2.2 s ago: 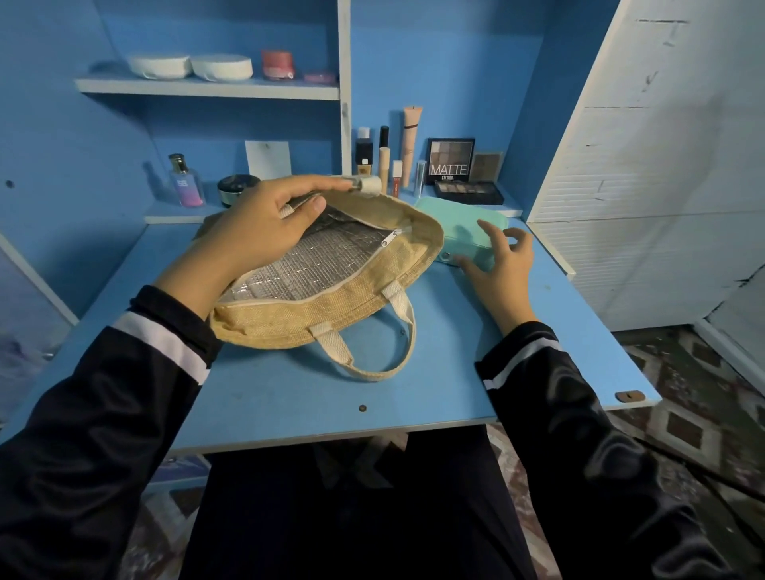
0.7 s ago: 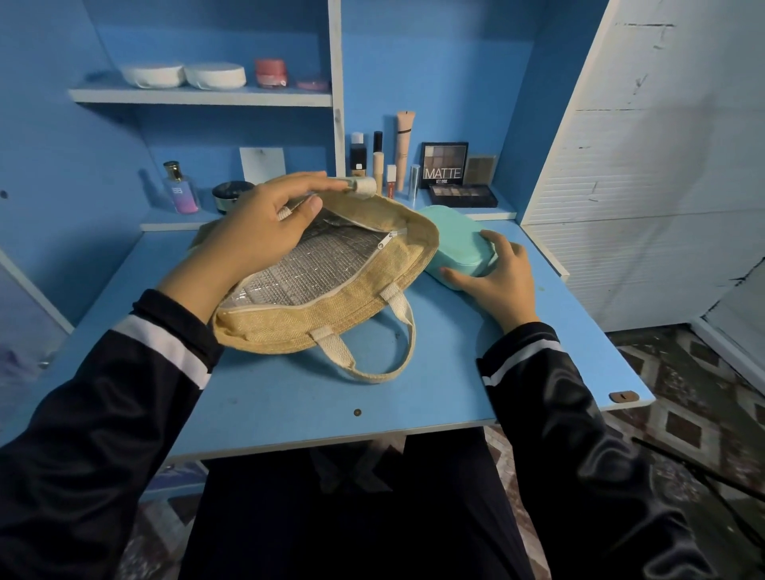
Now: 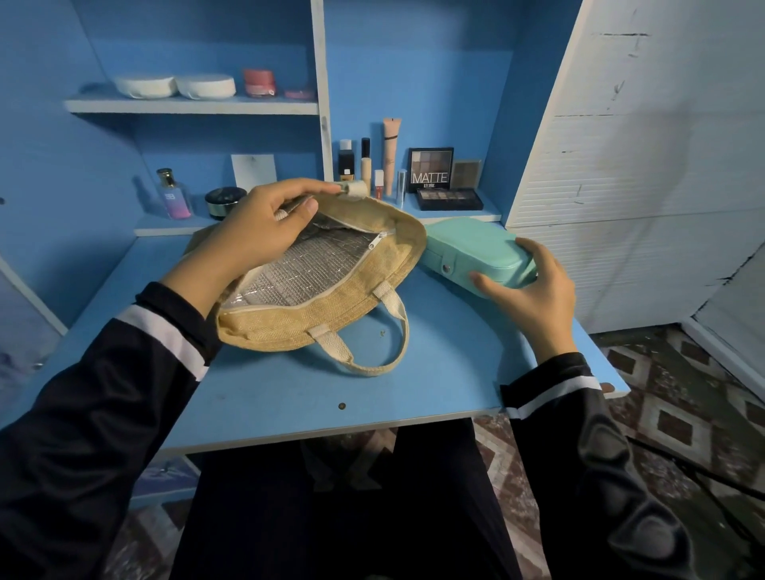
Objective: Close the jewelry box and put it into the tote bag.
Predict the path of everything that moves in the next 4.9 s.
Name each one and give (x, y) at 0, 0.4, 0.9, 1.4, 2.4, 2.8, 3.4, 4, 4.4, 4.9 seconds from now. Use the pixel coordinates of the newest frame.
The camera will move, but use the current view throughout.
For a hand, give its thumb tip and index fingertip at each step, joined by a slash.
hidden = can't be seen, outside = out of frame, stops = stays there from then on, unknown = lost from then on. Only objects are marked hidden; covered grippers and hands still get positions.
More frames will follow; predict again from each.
mint green jewelry box: (476, 252) (496, 250) (453, 265) (340, 277) (293, 267) (286, 265) (289, 265) (276, 256) stops
beige zippered tote bag: (317, 270) (333, 271) (333, 268) (318, 267) (292, 272) (290, 271) (291, 271) (279, 263) stops
left hand: (317, 203)/(342, 187) (338, 200)/(363, 186) (339, 196)/(365, 181) (317, 205)/(346, 191) (289, 211)/(315, 201) (283, 205)/(309, 196) (287, 208)/(313, 201) (264, 199)/(290, 192) (252, 223)/(270, 201) (230, 215)/(247, 202)
right hand: (475, 273)/(512, 241) (502, 269)/(539, 234) (472, 296)/(499, 246) (365, 308)/(383, 252) (280, 304)/(323, 254) (270, 306)/(314, 256) (279, 304)/(319, 253) (272, 292)/(302, 239) (273, 296)/(301, 244) (278, 295)/(300, 246)

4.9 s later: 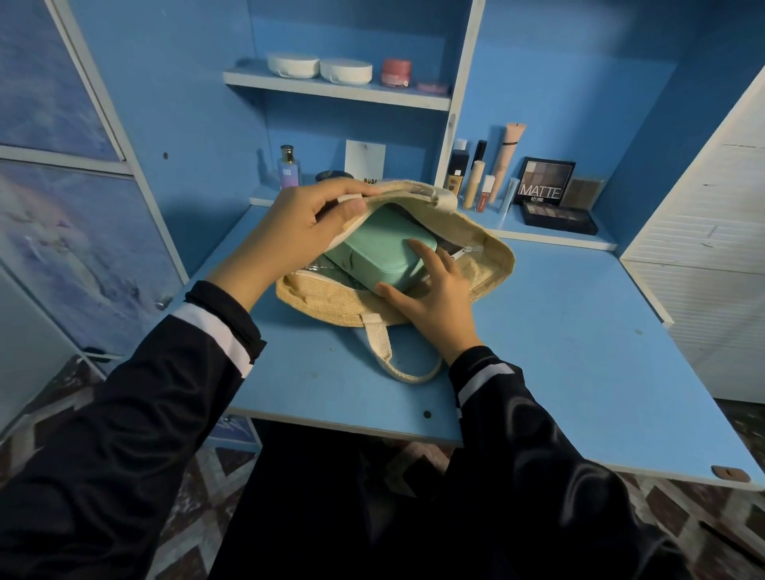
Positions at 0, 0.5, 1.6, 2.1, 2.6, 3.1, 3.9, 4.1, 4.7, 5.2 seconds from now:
mint green jewelry box: (381, 248) (377, 247) (378, 244) (375, 245) (369, 242) (366, 241) (366, 242) (366, 244) (362, 241) (355, 234)
beige zippered tote bag: (392, 255) (387, 252) (388, 250) (386, 252) (385, 250) (383, 250) (382, 251) (381, 251) (370, 249) (368, 243)
left hand: (361, 202)/(378, 191) (351, 195)/(369, 187) (354, 191)/(371, 186) (352, 197)/(368, 192) (352, 191)/(367, 187) (351, 191)/(371, 185) (349, 191)/(368, 185) (345, 195)/(362, 190) (335, 195)/(347, 171) (274, 217)/(279, 194)
right hand: (379, 286)/(408, 242) (386, 282)/(411, 244) (414, 268)/(417, 243) (398, 270)/(413, 235) (401, 268)/(407, 233) (404, 260)/(404, 228) (415, 264)/(420, 240) (408, 273)/(419, 242) (482, 270)/(476, 254) (476, 250)/(473, 228)

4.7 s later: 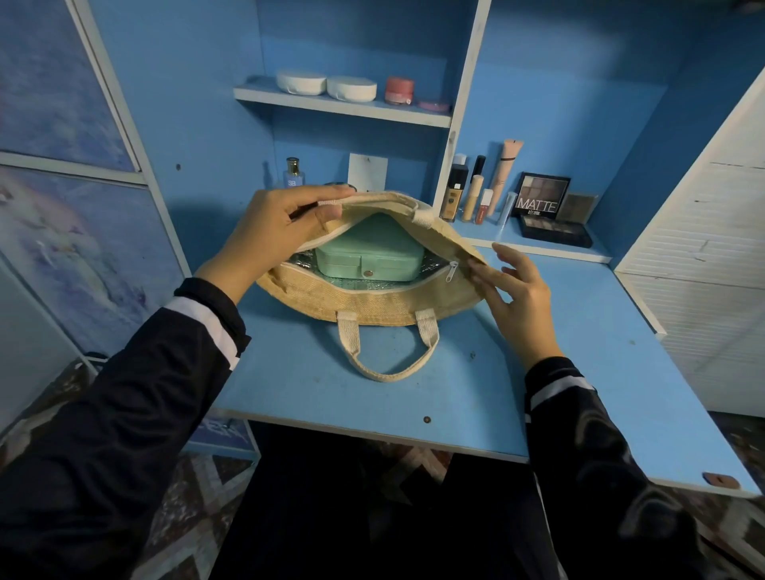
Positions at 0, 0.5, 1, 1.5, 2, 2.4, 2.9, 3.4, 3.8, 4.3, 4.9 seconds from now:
left hand: (341, 207)/(353, 184) (282, 227)/(287, 205) (302, 220)/(290, 192) (288, 211)/(293, 191) (294, 205)/(301, 189) (298, 204)/(305, 189) (296, 202)/(303, 188) (295, 205)/(304, 192) (294, 207)/(302, 194) (290, 204)/(300, 192) (293, 223)/(303, 209)
right hand: (481, 281)/(475, 265) (475, 261)/(473, 240) (469, 246)/(464, 224) (468, 264)/(471, 244) (367, 254)/(377, 227) (345, 228)/(352, 210) (342, 235)/(346, 221) (378, 227)/(385, 210) (380, 237)/(385, 219) (381, 259)/(387, 247) (406, 295)/(399, 282)

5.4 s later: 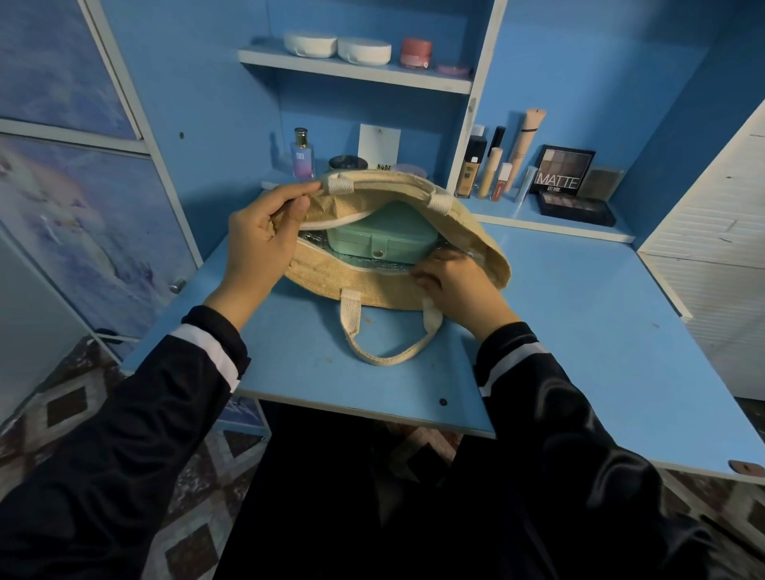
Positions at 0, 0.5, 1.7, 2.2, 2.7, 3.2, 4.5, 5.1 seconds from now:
mint green jewelry box: (382, 234) (382, 234) (384, 215) (383, 209) (370, 207) (379, 217) (377, 217) (370, 217)
beige zippered tote bag: (393, 239) (394, 238) (386, 219) (386, 205) (369, 213) (368, 222) (364, 221) (355, 221)
left hand: (305, 199)/(313, 184) (305, 196)/(312, 182) (303, 158)/(315, 144) (335, 189)/(336, 167) (438, 235)/(444, 212) (458, 243)/(461, 223) (448, 232)/(459, 218) (440, 233)/(442, 220)
right hand: (422, 277)/(416, 273) (441, 265)/(426, 265) (488, 239)/(482, 209) (468, 214)/(478, 181) (475, 230)/(477, 195) (483, 241)/(478, 215) (468, 238)/(467, 221) (468, 235)/(463, 226)

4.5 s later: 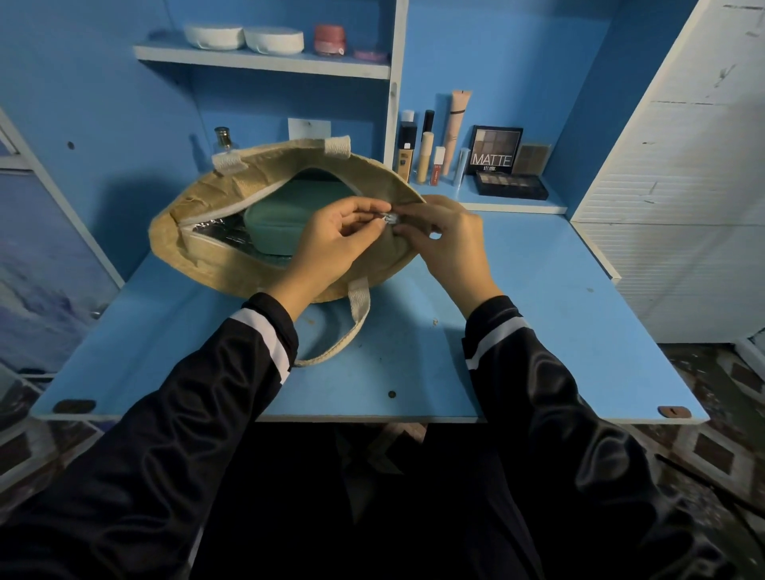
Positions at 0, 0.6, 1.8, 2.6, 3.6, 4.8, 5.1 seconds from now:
mint green jewelry box: (293, 215) (287, 215) (294, 211) (289, 228) (271, 234) hidden hidden
beige zippered tote bag: (292, 220) (282, 221) (287, 230) (289, 240) (286, 238) (281, 232) (281, 233)
left hand: (379, 222)/(388, 207) (370, 225)/(372, 210) (347, 236)/(345, 223) (350, 253)/(351, 241) (312, 253)/(309, 241) (256, 246)/(250, 229) (259, 251)/(253, 236)
right hand: (402, 226)/(399, 209) (401, 223)/(395, 215) (411, 228)/(404, 223) (386, 261)/(383, 238) (391, 249)/(384, 243) (358, 241)/(351, 230) (312, 249)/(304, 233)

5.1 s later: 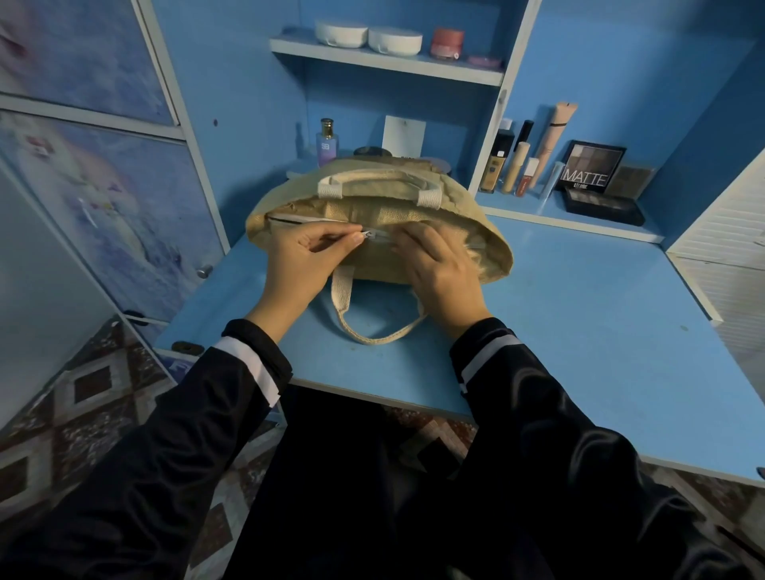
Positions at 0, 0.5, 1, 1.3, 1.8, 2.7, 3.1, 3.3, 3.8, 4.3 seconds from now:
beige zippered tote bag: (380, 222) (379, 224) (379, 224) (376, 226) (372, 225) (371, 220) (368, 220) (369, 219) (363, 217) (378, 218)
left hand: (359, 237)/(355, 222) (319, 236)/(316, 222) (316, 234)/(313, 219) (312, 235)/(309, 221) (308, 235)/(305, 222) (264, 221)/(258, 206) (256, 220)/(251, 210) (254, 218)/(252, 214) (262, 226)/(266, 201) (275, 226)/(274, 181)
right hand: (405, 242)/(401, 225) (418, 238)/(409, 230) (393, 242)/(399, 228) (358, 249)/(365, 228) (351, 239)/(360, 229) (356, 233)/(367, 225) (355, 238)/(364, 221) (354, 242)/(365, 224) (430, 250)/(429, 228) (468, 277)/(482, 218)

